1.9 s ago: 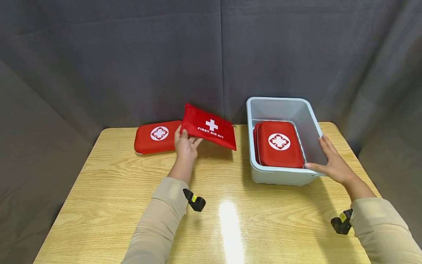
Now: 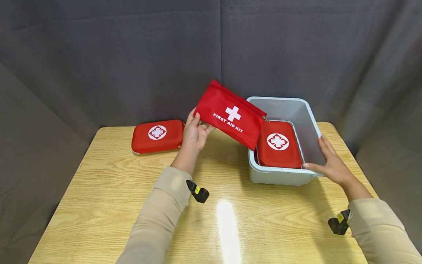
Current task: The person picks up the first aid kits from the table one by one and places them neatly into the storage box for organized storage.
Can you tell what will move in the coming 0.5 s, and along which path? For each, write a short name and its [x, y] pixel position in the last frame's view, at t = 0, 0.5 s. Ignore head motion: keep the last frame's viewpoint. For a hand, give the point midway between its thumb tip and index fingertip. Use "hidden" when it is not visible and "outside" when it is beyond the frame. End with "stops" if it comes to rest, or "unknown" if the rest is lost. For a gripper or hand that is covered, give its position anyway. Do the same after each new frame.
red soft first aid pouch: [231, 115] [241, 119]
left hand: [201, 110] [211, 110]

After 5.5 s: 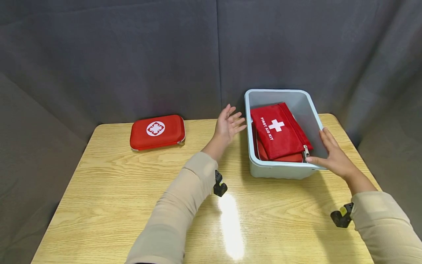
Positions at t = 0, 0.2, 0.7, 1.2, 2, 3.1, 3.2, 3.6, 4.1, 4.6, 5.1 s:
left hand: [233, 108] [228, 112] [215, 118] [201, 122] [186, 132] [174, 139] [174, 140] [168, 140] [167, 141] stops

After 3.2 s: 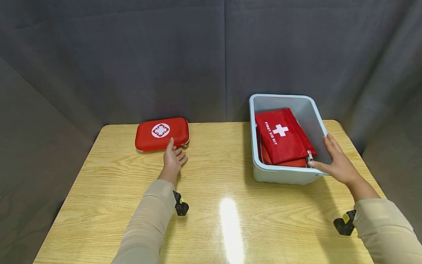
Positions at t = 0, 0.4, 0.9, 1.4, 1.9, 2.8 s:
left hand: [178, 142] [173, 142] stops

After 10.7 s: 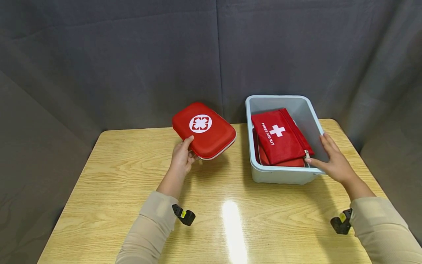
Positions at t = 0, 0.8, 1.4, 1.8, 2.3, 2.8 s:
red hard-shell first aid case: [204, 131] [210, 131] [215, 131] [218, 131] [223, 131] [227, 130]
left hand: [196, 137] [201, 137] [204, 137] [207, 138] [211, 138] [215, 137]

